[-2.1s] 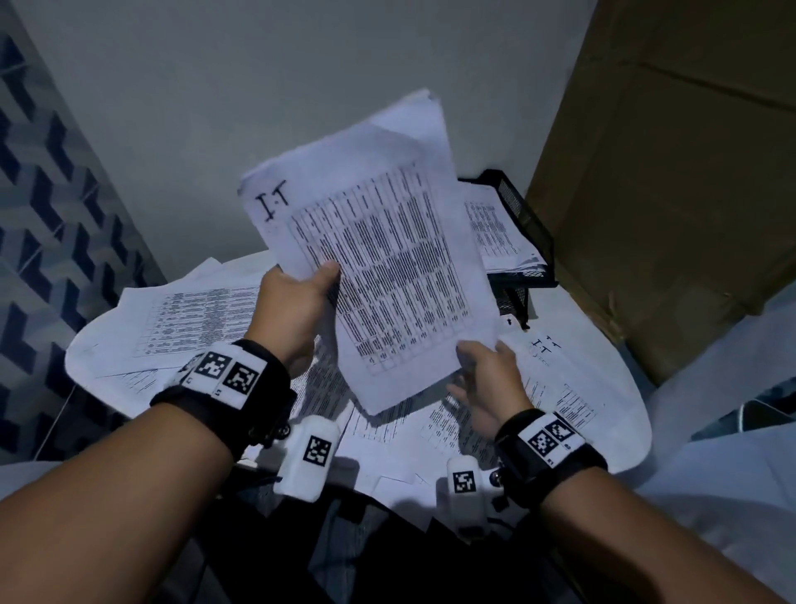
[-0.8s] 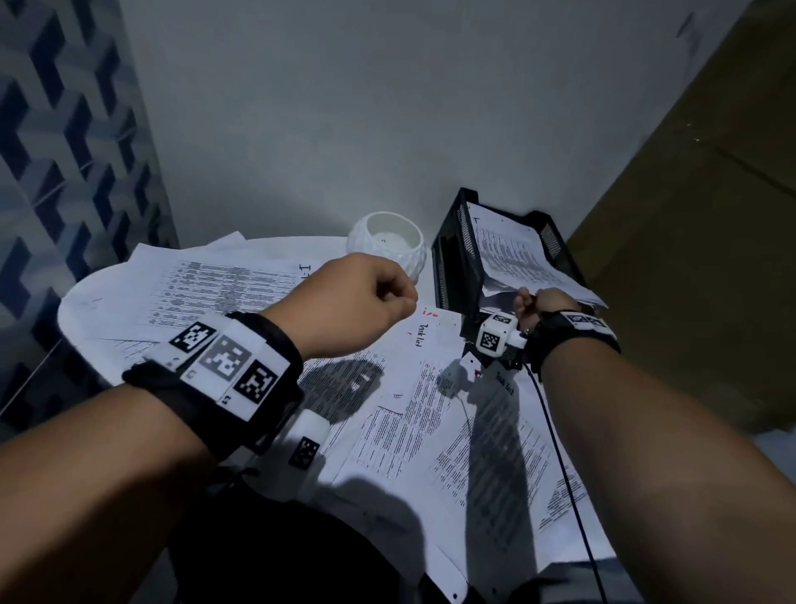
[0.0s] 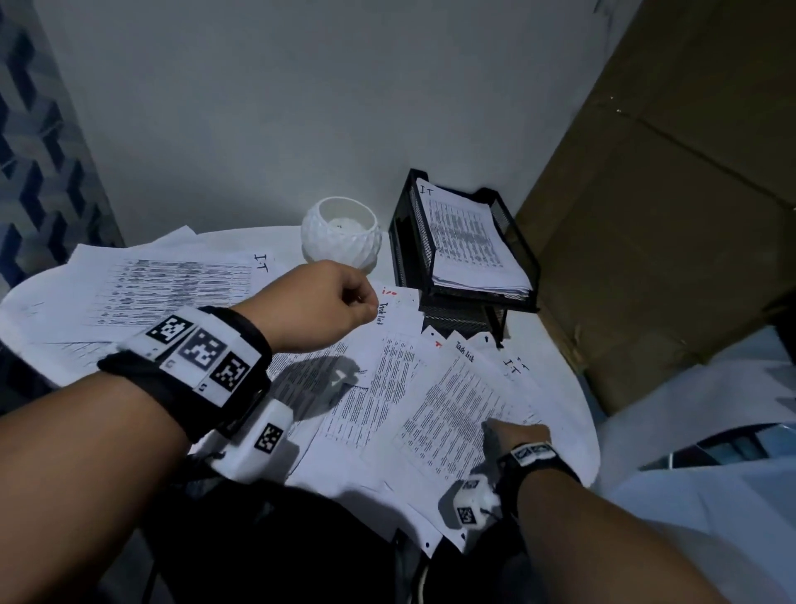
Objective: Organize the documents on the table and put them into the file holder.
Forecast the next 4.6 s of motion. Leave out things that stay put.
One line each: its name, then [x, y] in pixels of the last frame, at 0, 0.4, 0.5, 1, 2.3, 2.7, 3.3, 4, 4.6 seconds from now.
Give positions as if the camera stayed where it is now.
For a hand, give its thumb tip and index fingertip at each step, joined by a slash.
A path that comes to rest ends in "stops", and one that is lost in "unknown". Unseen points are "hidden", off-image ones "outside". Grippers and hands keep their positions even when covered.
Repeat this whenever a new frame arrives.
sheet headed Task list in black: [448, 417] [448, 417] [448, 417] [470, 407] [394, 332] [413, 343] [406, 343] [363, 328] [399, 237]
printed sheet marked I.T: hidden hidden hidden hidden [475, 416] [484, 417] [481, 412] [530, 295] [418, 337]
left hand: [377, 307]/[376, 311] [372, 324]/[370, 326] [371, 323]/[368, 326] [370, 323]/[369, 326] [355, 310]/[347, 324] [372, 317]/[364, 331] [367, 318]/[358, 329] [316, 302]/[315, 315] [368, 278]/[372, 329]

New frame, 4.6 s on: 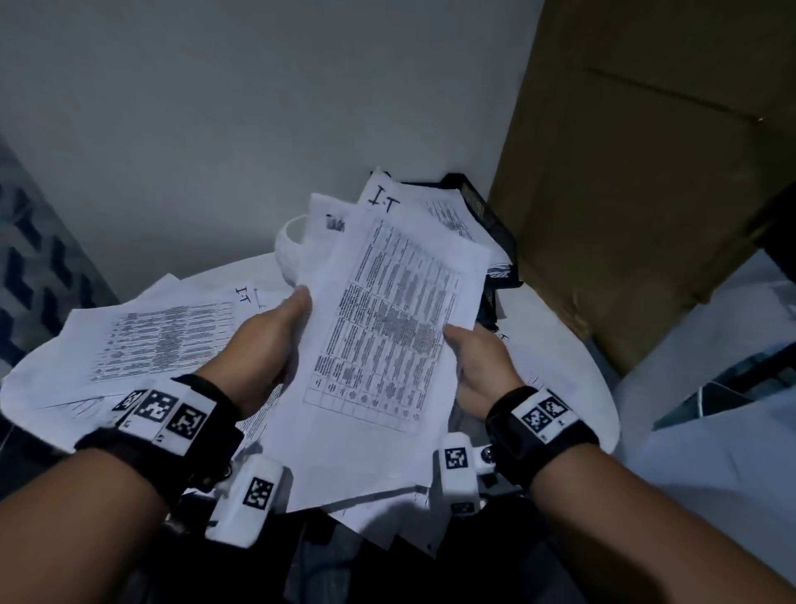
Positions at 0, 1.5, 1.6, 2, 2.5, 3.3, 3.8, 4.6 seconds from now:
sheet headed Task list in black: [321, 243] [330, 273] [330, 270] [309, 255] [303, 242] [327, 270] [330, 265] [312, 250]
printed sheet marked I.T: [383, 336] [368, 338] [367, 339] [348, 326] [336, 296] [407, 230] [399, 226] [373, 212]
printed sheet marked I.T: hidden hidden [536, 388] [546, 268] [444, 296] [358, 360] [356, 360] [344, 351]
printed sheet with curled corner: hidden hidden hidden hidden hidden [483, 354] [505, 382] [563, 314]
left hand: [312, 289]/[324, 338] [322, 327]/[313, 345] [321, 327]/[312, 346] [298, 317]/[293, 336] [305, 316]/[302, 324] [307, 332]/[296, 351] [313, 332]/[303, 349] [296, 325]/[299, 336]

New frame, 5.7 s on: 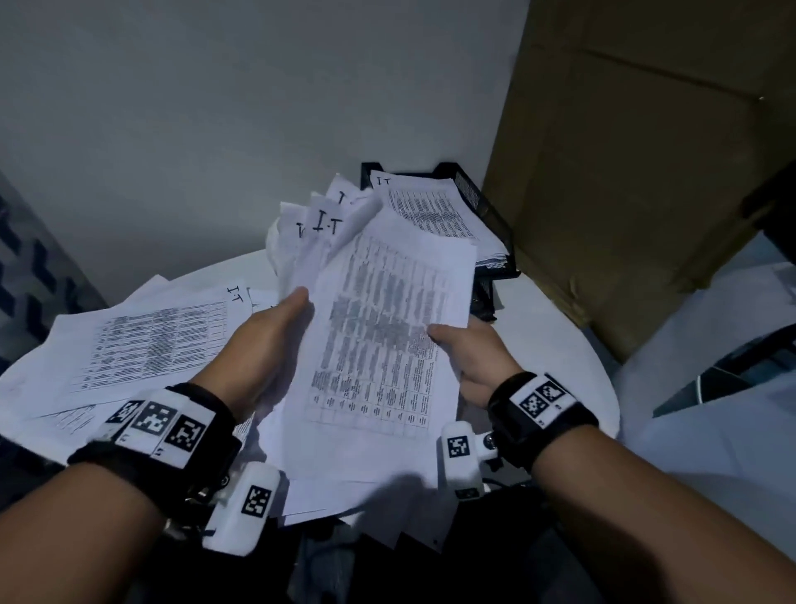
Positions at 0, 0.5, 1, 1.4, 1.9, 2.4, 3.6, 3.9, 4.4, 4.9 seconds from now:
sheet headed Task list in black: [292, 243] [304, 252] [310, 252] [300, 234] [260, 221] [272, 224] hidden hidden hidden hidden
printed sheet marked I.T: [343, 194] [356, 214] [359, 220] [346, 196] [318, 157] [316, 177] hidden hidden hidden hidden
printed sheet marked I.T: [323, 227] [330, 242] [336, 246] [324, 224] [291, 196] [292, 211] hidden hidden hidden hidden
printed sheet with curled corner: [377, 336] [355, 347] [357, 351] [351, 334] [333, 301] [340, 312] hidden hidden hidden hidden
papers headed Task lists in red: [435, 511] [435, 511] [445, 425] [456, 375] [461, 289] [500, 272] [367, 309] [359, 294] [345, 335] [351, 327]
left hand: [323, 293]/[317, 335] [315, 338]/[305, 351] [317, 340]/[306, 351] [310, 325]/[302, 334] [285, 307]/[287, 313] [283, 317]/[285, 324] [339, 306]/[336, 309] [333, 314]/[328, 305] [304, 314]/[315, 281] [298, 322]/[309, 307]
right hand: [429, 333]/[424, 315] [485, 365]/[487, 362] [476, 404]/[505, 353] [520, 316]/[512, 321] [578, 223]/[577, 225] [588, 227]/[591, 217] [457, 284]/[452, 258] [451, 282]/[451, 264] [434, 308]/[436, 284] [426, 318]/[421, 295]

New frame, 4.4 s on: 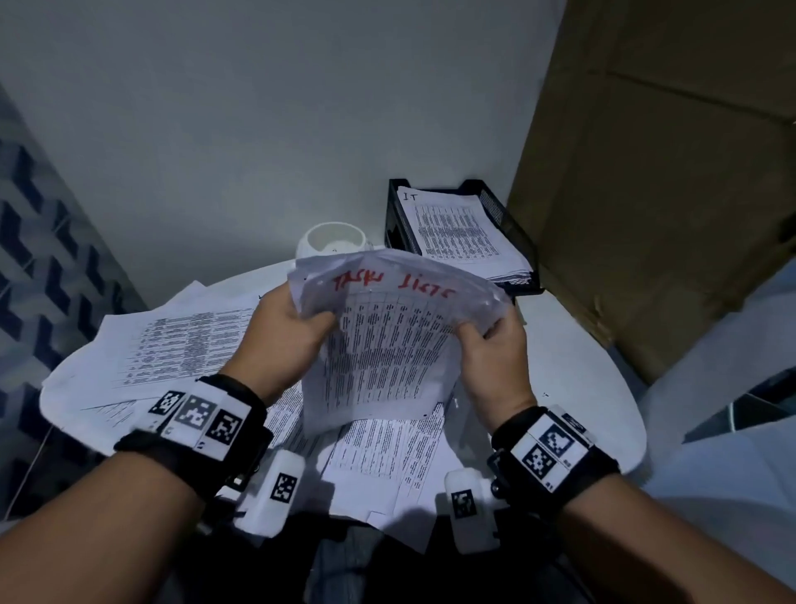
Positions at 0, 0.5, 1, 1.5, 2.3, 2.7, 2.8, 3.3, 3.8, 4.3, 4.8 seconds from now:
papers headed Task lists in red: [386, 342] [385, 336] [352, 296] [387, 353] [475, 333] [469, 321] [468, 319] [462, 307] [479, 310] stops
sheet faintly marked IT: hidden hidden hidden hidden hidden hidden hidden hidden [348, 409] [341, 403] [397, 395]
sheet marked H.R in red: hidden hidden hidden hidden [353, 346] [353, 346] [353, 346] [353, 346] [353, 346] [338, 308] [326, 374]
left hand: [336, 322]/[347, 292] [329, 330]/[340, 316] [297, 301]/[292, 313] [335, 322]/[335, 331] [346, 337]/[343, 346] [343, 337]/[338, 341] [341, 337]/[335, 341] [325, 328]/[320, 335] [311, 310]/[308, 318] [256, 279]/[256, 291] [305, 340]/[299, 349]
right hand: [460, 322]/[462, 299] [451, 331]/[446, 308] [444, 368]/[466, 350] [455, 410]/[449, 412] [517, 387]/[510, 379] unknown

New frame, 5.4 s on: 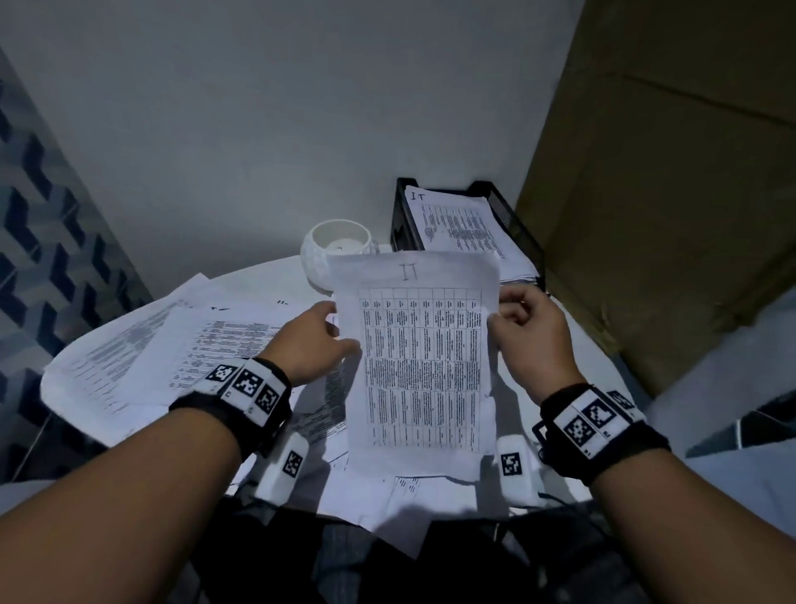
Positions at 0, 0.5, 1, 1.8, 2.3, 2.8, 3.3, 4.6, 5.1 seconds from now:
sheet faintly marked IT: [417, 367] [369, 349] [396, 357] [337, 360] [313, 350] [311, 335] hidden hidden hidden
sheet marked H.R in red: [400, 346] [476, 319] [458, 300] [380, 260] hidden hidden hidden hidden hidden
printed sheet marked I.T: [392, 504] [392, 504] [392, 504] [392, 504] [449, 402] [416, 332] [345, 350] [263, 312] [303, 311]
printed sheet marked I.T: hidden hidden hidden hidden [391, 374] hidden hidden [427, 340] [471, 355]
left hand: [358, 341]/[348, 312] [323, 309]/[325, 307] [358, 298]/[366, 300] [297, 309]/[299, 302] [274, 278]/[274, 275] [293, 279]/[302, 284] [325, 277]/[329, 279] [221, 277]/[225, 285] [248, 268]/[248, 269]
right hand: [496, 316]/[491, 302] [512, 290]/[517, 284] [488, 290]/[498, 285] [454, 407]/[455, 416] [499, 339]/[500, 331] [511, 291]/[506, 286] [431, 323]/[432, 325] [530, 321]/[521, 295] [552, 264]/[547, 255]

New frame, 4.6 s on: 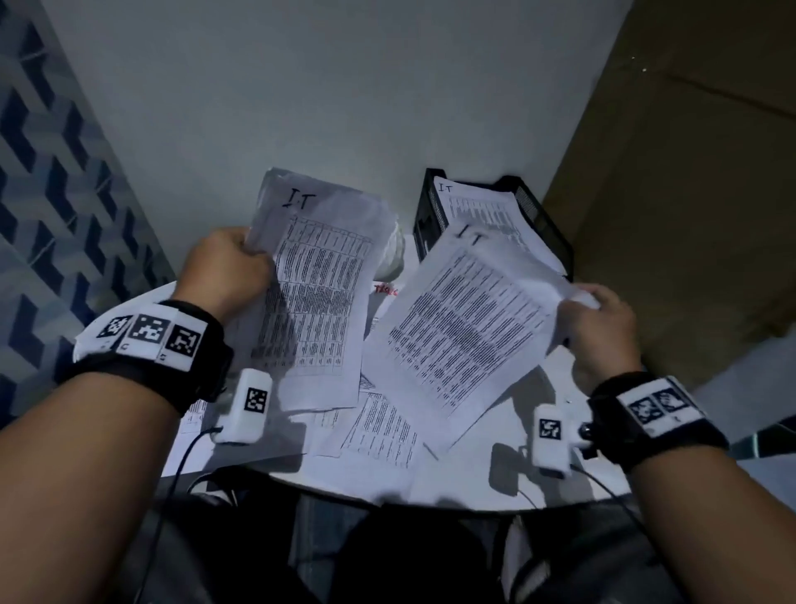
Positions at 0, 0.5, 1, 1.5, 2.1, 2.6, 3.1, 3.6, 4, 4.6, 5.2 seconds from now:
printed sheet marked I.T: [313, 293] [358, 293] [364, 251] [352, 247] [267, 198] hidden hidden hidden hidden hidden hidden
printed sheet marked I.T: [463, 330] [512, 347] [441, 356] [366, 353] [304, 303] [347, 303] [423, 187] [412, 129] hidden hidden hidden
papers headed Task List in black: hidden hidden hidden [445, 360] [406, 343] [489, 310] [436, 372] [422, 268] [391, 324] [374, 337] [348, 304]
left hand: [265, 256]/[267, 265] [294, 248]/[293, 250] [366, 284]/[362, 292] [329, 291]/[326, 304] [249, 249]/[255, 257] [309, 279]/[321, 284] [370, 267]/[378, 286] [343, 243]/[356, 239] [336, 306]/[335, 268] [336, 291]/[324, 259] [271, 253]/[275, 257]
right hand: [565, 318]/[558, 291] [596, 262]/[592, 252] [536, 286]/[524, 267] [477, 327]/[476, 333] [446, 364]/[459, 354] [573, 271]/[586, 269] [517, 280]/[520, 281] [477, 284]/[471, 286] [439, 327]/[441, 307] [434, 338]/[426, 322] [442, 353]/[446, 354]

